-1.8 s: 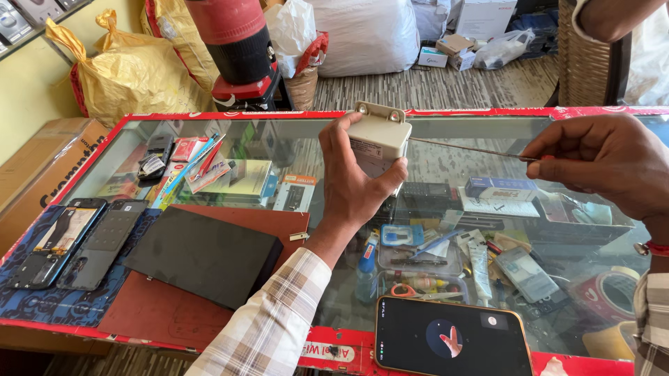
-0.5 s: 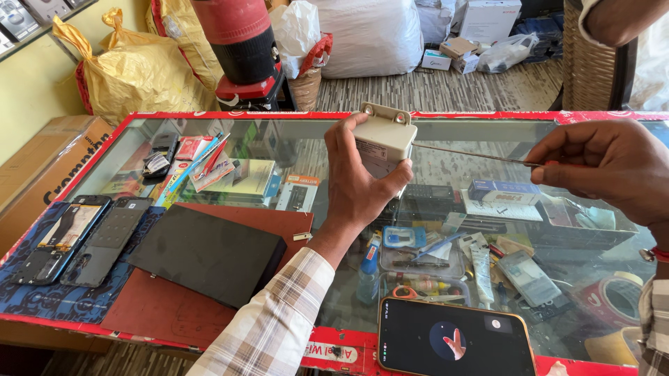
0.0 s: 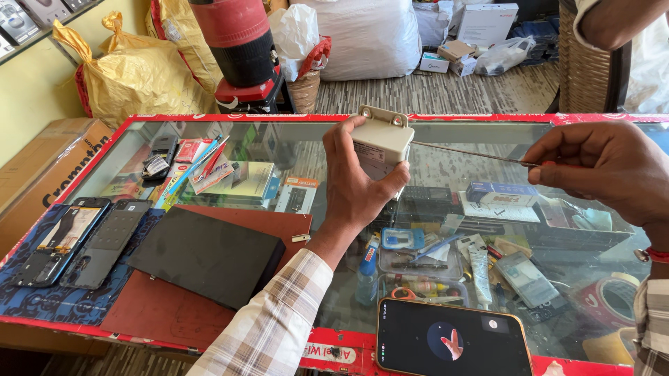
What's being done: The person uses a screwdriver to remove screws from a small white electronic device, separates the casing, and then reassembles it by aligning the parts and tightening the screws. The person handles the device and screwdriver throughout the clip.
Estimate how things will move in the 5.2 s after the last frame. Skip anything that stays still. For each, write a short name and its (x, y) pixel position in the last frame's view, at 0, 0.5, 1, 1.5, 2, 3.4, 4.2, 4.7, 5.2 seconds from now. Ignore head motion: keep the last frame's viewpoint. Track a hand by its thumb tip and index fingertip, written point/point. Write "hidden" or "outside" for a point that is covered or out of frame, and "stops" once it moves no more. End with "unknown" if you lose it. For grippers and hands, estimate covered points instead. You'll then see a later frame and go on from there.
red-handled screwdriver: (508, 160) (509, 162) (508, 162) (505, 180) (483, 214) (506, 198) (506, 187) (494, 204) (493, 199)
left hand: (402, 166)/(362, 118) (403, 166)/(362, 118) (404, 167)/(362, 119) (396, 164)/(364, 125) (403, 158)/(364, 121) (418, 150)/(379, 117) (416, 151)/(376, 118) (416, 154)/(375, 116) (412, 156)/(375, 116)
right hand: (540, 175)/(533, 164) (540, 177)/(532, 165) (539, 176)/(532, 164) (548, 186)/(532, 178) (511, 229)/(495, 247) (540, 200)/(502, 212) (534, 203)/(518, 192) (506, 231)/(532, 203) (514, 220)/(524, 220)

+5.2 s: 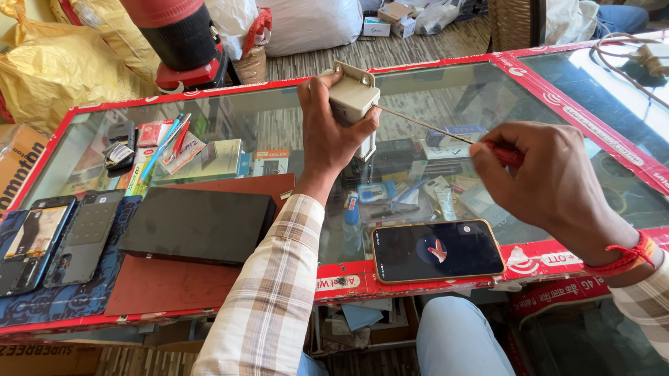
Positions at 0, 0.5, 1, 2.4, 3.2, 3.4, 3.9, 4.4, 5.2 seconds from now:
white electronic device body: (362, 139) (360, 140) (360, 144) (359, 145) (370, 152) (372, 153) (374, 153) (274, 112) (254, 116)
beige plastic end cap: (353, 94) (351, 95) (351, 97) (351, 102) (354, 98) (357, 99) (356, 98) (198, 81) (176, 96)
red-handled screwdriver: (457, 138) (454, 140) (462, 103) (366, 100) (432, 108) (432, 110) (431, 127) (424, 136) (334, 132)
left hand: (379, 112)/(339, 78) (375, 112)/(336, 77) (377, 114)/(336, 78) (382, 125)/(335, 82) (368, 121)/(346, 83) (369, 121)/(350, 88) (372, 114)/(348, 91) (210, 100)/(209, 70) (184, 104)/(183, 76)
right hand: (477, 153)/(485, 152) (471, 162)/(486, 150) (441, 126)/(444, 128) (380, 119)/(388, 110) (438, 132)/(441, 132) (439, 133)/(444, 134) (435, 150)/(440, 147) (432, 161)/(430, 152) (344, 159)/(340, 151)

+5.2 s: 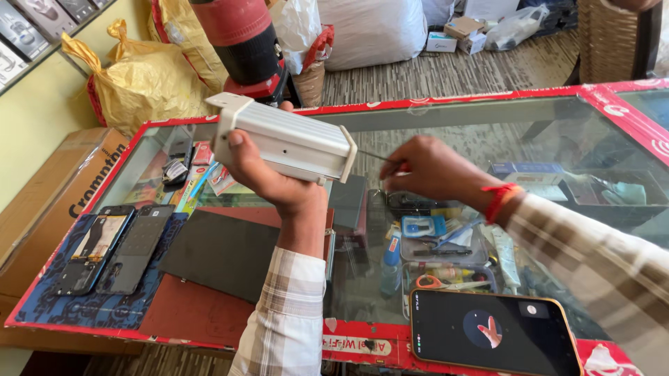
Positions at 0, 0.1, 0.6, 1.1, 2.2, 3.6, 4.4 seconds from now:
white electronic device body: (298, 144) (296, 144) (410, 188) (418, 193) (421, 197) (415, 186) (418, 185)
beige plastic end cap: (227, 123) (226, 123) (396, 130) (403, 139) (417, 145) (417, 137) (420, 137)
red-handled screwdriver: (380, 159) (383, 180) (498, 137) (489, 108) (461, 106) (538, 229) (536, 219)
left hand: (232, 133)/(236, 103) (231, 135)/(238, 100) (417, 153)/(370, 113) (429, 162)/(391, 120) (439, 174)/(398, 120) (449, 158)/(398, 113) (450, 159)/(400, 112)
right hand: (387, 187)/(384, 178) (379, 192)/(375, 184) (461, 156)/(460, 148) (440, 171)/(444, 157) (442, 174)/(459, 166) (568, 274)/(560, 240) (565, 255)/(553, 231)

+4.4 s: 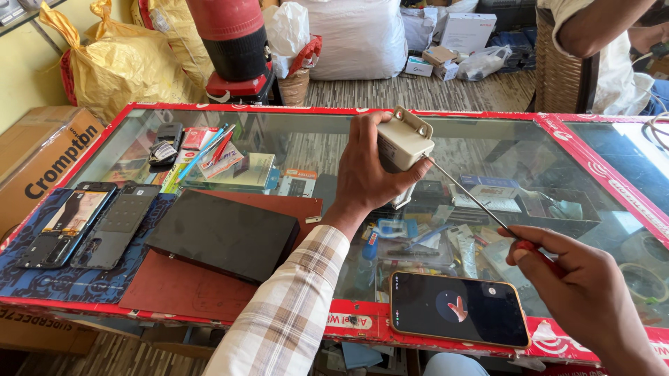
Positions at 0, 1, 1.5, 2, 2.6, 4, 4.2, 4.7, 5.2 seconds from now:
red-handled screwdriver: (500, 222) (517, 207) (511, 211) (507, 199) (505, 196) (496, 209) (506, 199) (508, 212) (506, 197)
right hand: (522, 255)/(514, 234) (532, 225)/(554, 217) (534, 234)/(522, 239) (525, 228)/(528, 209) (530, 228)/(541, 218) (522, 224)/(500, 237) (536, 225)/(549, 201) (542, 223)/(514, 242) (518, 230)/(534, 197)

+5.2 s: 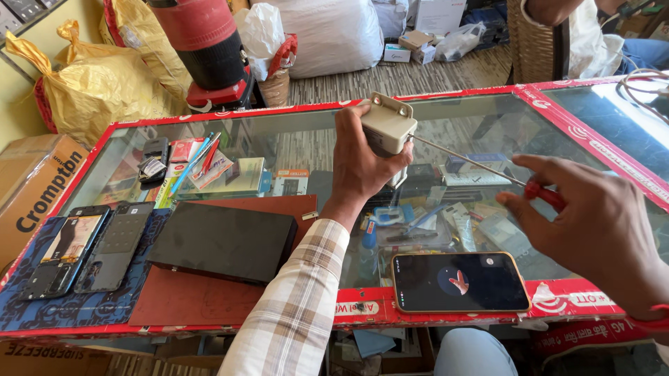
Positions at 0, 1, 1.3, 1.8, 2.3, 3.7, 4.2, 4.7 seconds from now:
white electronic device body: (392, 169) (371, 152) (368, 155) (374, 158) (383, 160) (328, 144) (332, 142) (340, 134)
beige plastic end cap: (389, 124) (357, 115) (353, 116) (373, 124) (387, 130) (316, 99) (319, 99) (321, 106)
red-handled screwdriver: (497, 173) (475, 130) (469, 142) (433, 138) (424, 142) (422, 165) (427, 165) (449, 115)
left hand: (409, 145)/(368, 109) (387, 132)/(333, 106) (382, 130)/(327, 105) (401, 142)/(349, 104) (412, 152)/(365, 106) (287, 121)/(345, 98) (287, 121)/(344, 99) (297, 124)/(337, 104)
right hand: (512, 203)/(523, 169) (501, 137)/(500, 126) (489, 157)/(493, 143) (426, 158)/(427, 147) (418, 152)/(428, 149) (428, 178)/(434, 173) (432, 176)/(436, 165) (446, 139)/(446, 142)

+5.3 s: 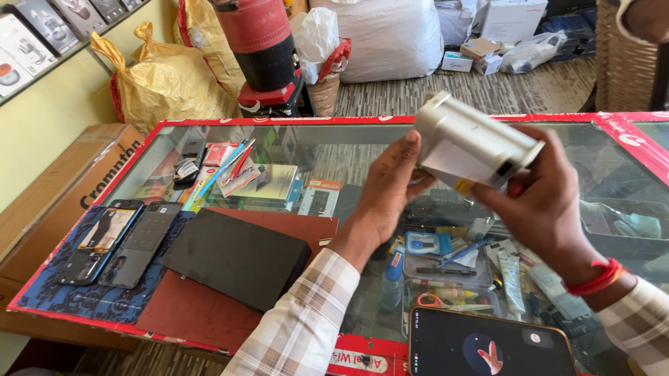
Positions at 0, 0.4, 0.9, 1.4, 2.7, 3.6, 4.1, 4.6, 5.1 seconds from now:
white electronic device body: (481, 149) (478, 159) (468, 159) (488, 161) (496, 163) (494, 161) (491, 157) (494, 154) (511, 148)
beige plastic end cap: (431, 117) (433, 143) (421, 143) (403, 128) (394, 123) (378, 125) (396, 140) (404, 160) (388, 139)
red-handled screwdriver: (515, 188) (564, 115) (557, 110) (560, 115) (571, 112) (573, 111) (579, 109) (593, 107) (608, 124)
left hand: (408, 139)/(429, 141) (430, 151)/(418, 134) (409, 139)/(405, 134) (380, 126)/(412, 124) (366, 121)/(424, 126) (348, 119)/(405, 128) (362, 133)/(410, 114) (368, 147)/(423, 128) (360, 123)/(398, 126)
right hand: (473, 184)/(506, 133) (506, 169)/(501, 146) (495, 164)/(488, 154) (525, 151)/(513, 165) (536, 150)/(510, 163) (532, 152)/(514, 169) (532, 152)/(530, 168) (539, 147)/(517, 157) (562, 157)/(520, 142)

